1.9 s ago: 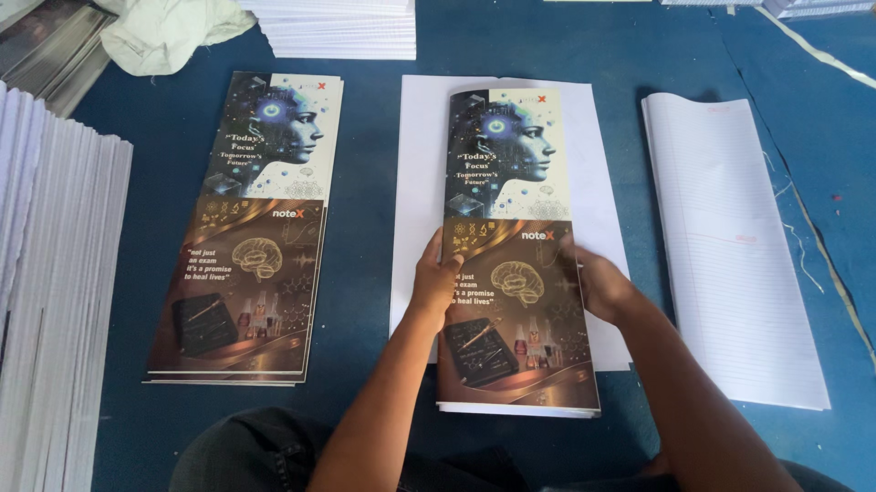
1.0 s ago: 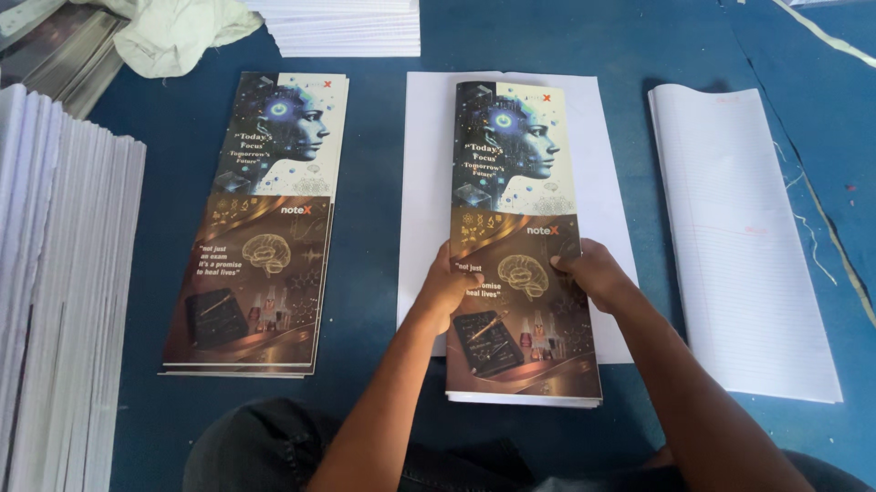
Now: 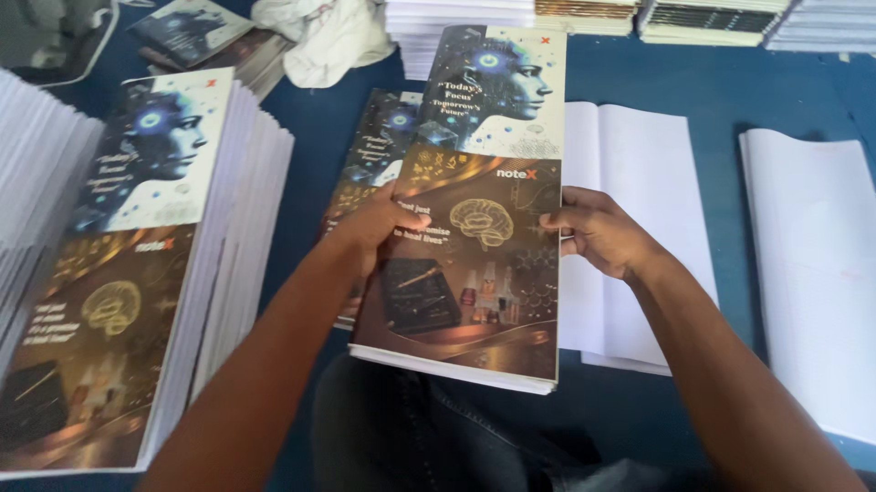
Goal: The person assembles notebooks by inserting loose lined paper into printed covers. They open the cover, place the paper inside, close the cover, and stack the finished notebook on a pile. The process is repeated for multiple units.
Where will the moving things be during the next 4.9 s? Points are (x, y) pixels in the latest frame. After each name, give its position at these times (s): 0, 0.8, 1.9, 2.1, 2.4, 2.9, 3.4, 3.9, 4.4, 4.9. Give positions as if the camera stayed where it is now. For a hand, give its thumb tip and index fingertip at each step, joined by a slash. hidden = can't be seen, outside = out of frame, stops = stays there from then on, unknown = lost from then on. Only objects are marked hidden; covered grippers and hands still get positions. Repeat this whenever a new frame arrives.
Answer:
noteX notebook with printed cover: (476, 191) (219, 188) (181, 243) (178, 244) (188, 244) (189, 239) (162, 240) (132, 229) stops
white folded index sheet: (609, 230) (609, 230) (609, 230) (609, 230) (609, 230) (609, 230) (609, 230) (609, 230) (609, 230) (604, 213)
left hand: (427, 219)/(424, 185) (123, 236)/(133, 195) (87, 291)/(93, 258) (88, 288)/(94, 268) (104, 292)/(101, 234) (106, 291)/(98, 235) (127, 229)/(139, 195) (346, 191)/(364, 163) (504, 253)/(503, 236) (505, 281)/(481, 274)
right hand: (546, 219)/(531, 206) (262, 227)/(259, 206) (196, 274)/(218, 259) (194, 278)/(226, 254) (196, 280)/(221, 253) (208, 258)/(241, 232) (352, 227)/(364, 196) (517, 252)/(527, 226) (596, 306)/(606, 280) (591, 334)/(596, 293)

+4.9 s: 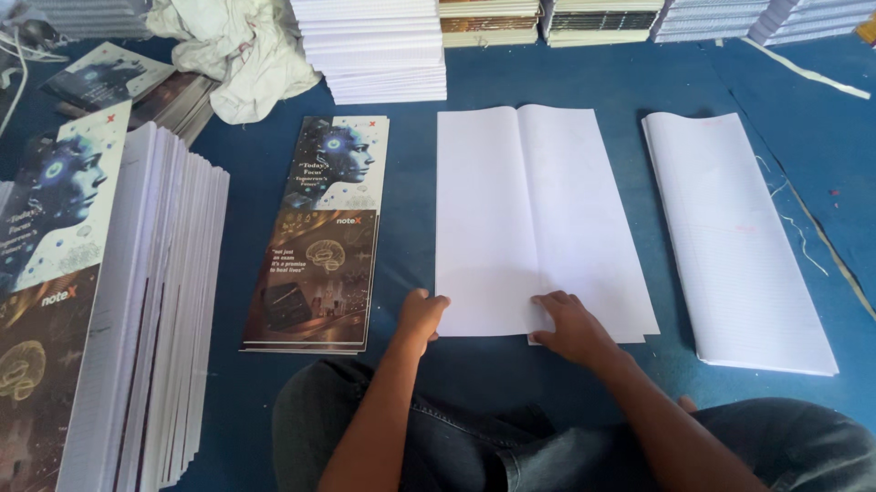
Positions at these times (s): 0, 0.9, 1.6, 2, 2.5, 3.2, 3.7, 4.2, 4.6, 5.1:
folded bundle of lined paper: (732, 232) (732, 232) (732, 232) (732, 232) (732, 232) (732, 232) (732, 232) (721, 228) (708, 236) (711, 241)
left hand: (447, 297)/(426, 293) (469, 287)/(470, 288) (468, 286)/(470, 287) (440, 287)/(417, 265) (461, 286)/(463, 285) (457, 295)/(456, 296) stops
right hand: (534, 338)/(535, 297) (483, 320)/(480, 303) (489, 315)/(486, 313) (497, 306)/(498, 312) (476, 340)/(476, 340) (667, 274)/(679, 261) (670, 302)/(692, 276) (677, 302)/(700, 276) (658, 306)/(680, 285) (712, 272)/(765, 280)

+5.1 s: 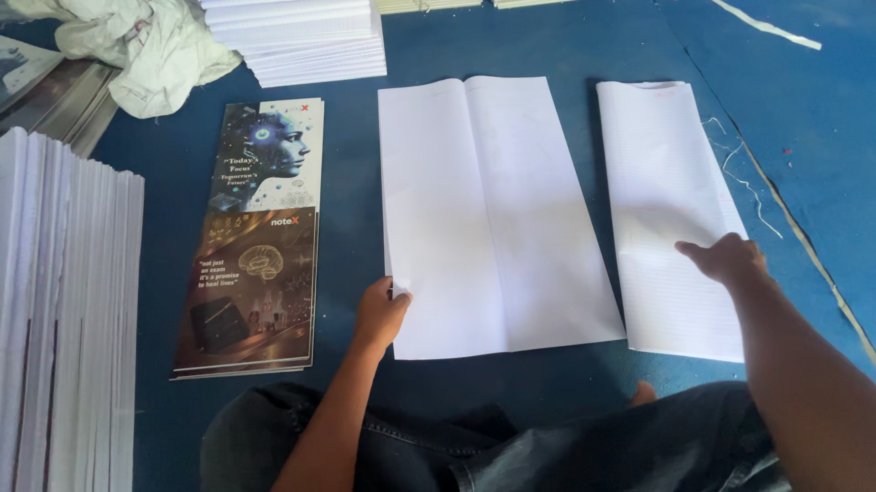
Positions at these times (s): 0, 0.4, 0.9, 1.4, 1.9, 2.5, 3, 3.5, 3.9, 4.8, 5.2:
white folded index sheet: (487, 209) (491, 209) (490, 210) (489, 209) (489, 209) (488, 209) (489, 209) (482, 214) (478, 222) (532, 234) (535, 230)
folded bundle of lined paper: (676, 212) (674, 215) (679, 212) (679, 211) (672, 211) (668, 210) (663, 208) (632, 183) (563, 203) (592, 240) hidden
left hand: (407, 294)/(409, 291) (406, 297)/(403, 290) (405, 299)/(404, 292) (404, 300)/(404, 294) (404, 300)/(403, 293) (402, 300)/(402, 292) (399, 295)/(403, 284) (397, 277)/(403, 256) (406, 279)/(407, 239) (500, 277)/(491, 253) (474, 253)/(462, 238)
right hand: (676, 247)/(729, 252) (684, 244)/(734, 260) (681, 252)/(722, 260) (686, 241)/(713, 250) (682, 238)/(714, 247) (686, 224)/(694, 229) (689, 211)/(692, 205) (658, 176)/(662, 163) (584, 193)/(588, 180) (571, 202)/(568, 206) (565, 210)/(571, 196)

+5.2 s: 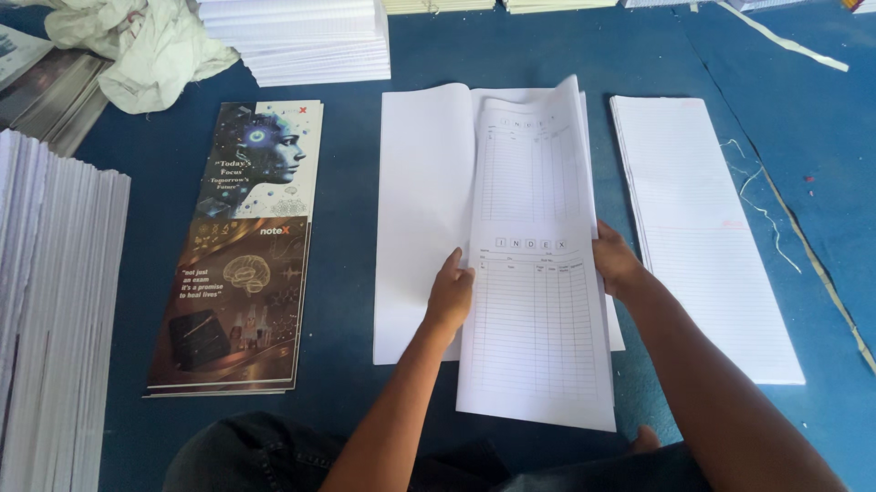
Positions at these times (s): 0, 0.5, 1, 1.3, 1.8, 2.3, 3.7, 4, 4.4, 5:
white folded index sheet: (534, 251) (522, 233) (518, 218) (518, 216) (517, 214) (515, 213) (506, 241) stops
left hand: (469, 273)/(458, 255) (455, 251)/(454, 227) (450, 240)/(449, 218) (448, 241)/(449, 216) (446, 238)/(449, 212) (451, 230)/(464, 226) (472, 253)/(472, 251) stops
right hand: (567, 233)/(574, 217) (559, 217)/(558, 187) (557, 203)/(554, 187) (558, 204)/(552, 186) (555, 206)/(549, 185) (553, 205)/(546, 190) (550, 229)/(548, 223) (557, 205)/(538, 230) (567, 200)/(549, 238) (530, 245)/(538, 234)

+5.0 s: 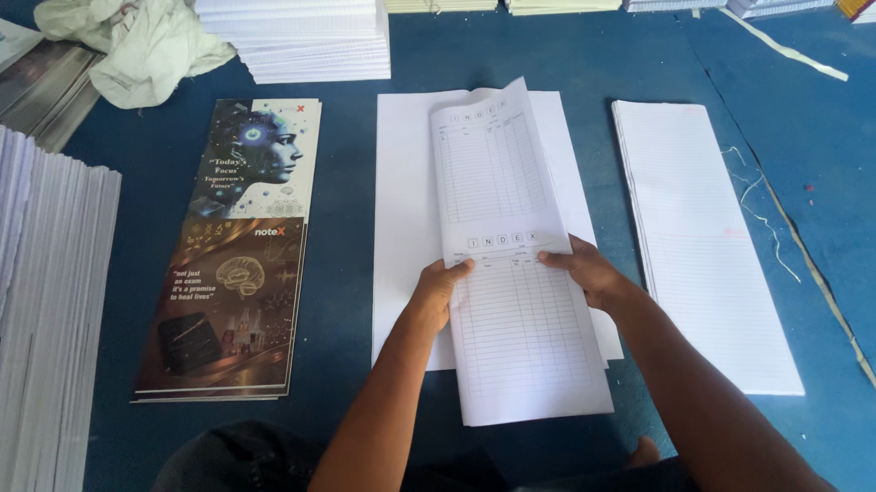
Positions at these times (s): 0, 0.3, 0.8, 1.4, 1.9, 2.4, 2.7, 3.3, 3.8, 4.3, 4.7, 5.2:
white folded index sheet: (509, 249) (512, 245) (514, 254) (513, 254) (512, 255) (512, 257) (513, 252) (526, 227) (519, 229) (539, 221) (560, 217) (566, 213)
printed noteX cover: (241, 236) (241, 236) (240, 235) (253, 236) (248, 234) (240, 233) (258, 233) (369, 231) (415, 236) (457, 236) (483, 239) (488, 230)
left hand: (475, 261)/(475, 261) (450, 253)/(450, 258) (312, 263)/(282, 248) (322, 285)/(286, 263) (315, 275)/(303, 260) (313, 286)/(290, 251) (336, 285)/(300, 238) (438, 287)/(414, 242) (496, 294)/(474, 245) (537, 311)/(528, 253) (558, 317)/(550, 262) (430, 235)/(408, 208)
right hand: (535, 254)/(543, 242) (540, 254)/(546, 241) (540, 263)/(546, 249) (539, 265)/(548, 255) (540, 266)/(548, 255) (538, 267)/(546, 254) (541, 259)/(546, 245) (555, 236)/(559, 219) (546, 242)/(549, 226) (532, 247)/(530, 234) (539, 254)/(532, 234) (545, 234)/(536, 226)

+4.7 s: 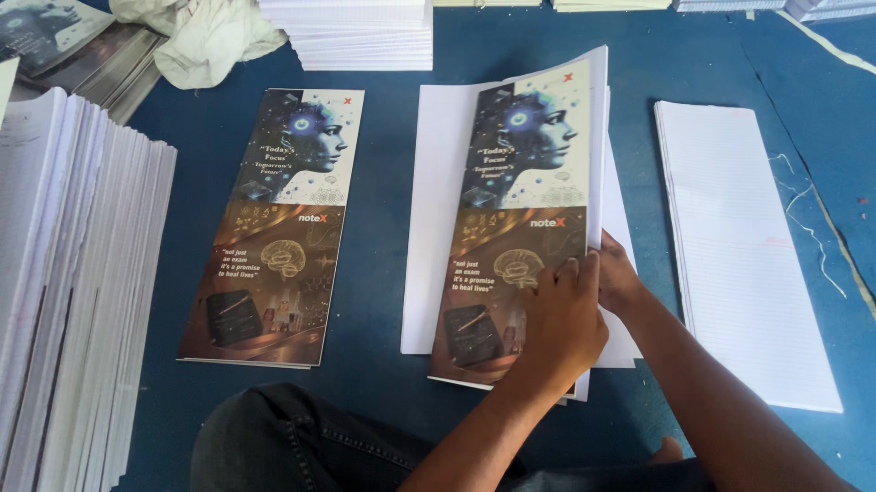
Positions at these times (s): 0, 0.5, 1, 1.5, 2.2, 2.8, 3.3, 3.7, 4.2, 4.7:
printed noteX cover: (520, 228) (525, 220) (520, 213) (519, 208) (525, 205) (531, 203) (522, 214) (515, 229) (509, 236) (510, 236)
left hand: (592, 309)/(587, 254) (466, 223)/(445, 196) (457, 229)/(442, 201) (454, 224)/(441, 196) (460, 219)/(446, 190) (469, 214)/(474, 208) (465, 218)/(475, 218) (461, 231)/(470, 233) (458, 235)/(465, 237) (460, 257)/(460, 240)
right hand: (573, 248)/(567, 228) (582, 227)/(572, 219) (567, 240)/(562, 211) (568, 234)/(560, 215) (572, 239)/(565, 230) (573, 246)/(566, 233) (562, 257)/(560, 238) (559, 254)/(552, 238) (551, 245)/(546, 248) (555, 241)/(547, 238)

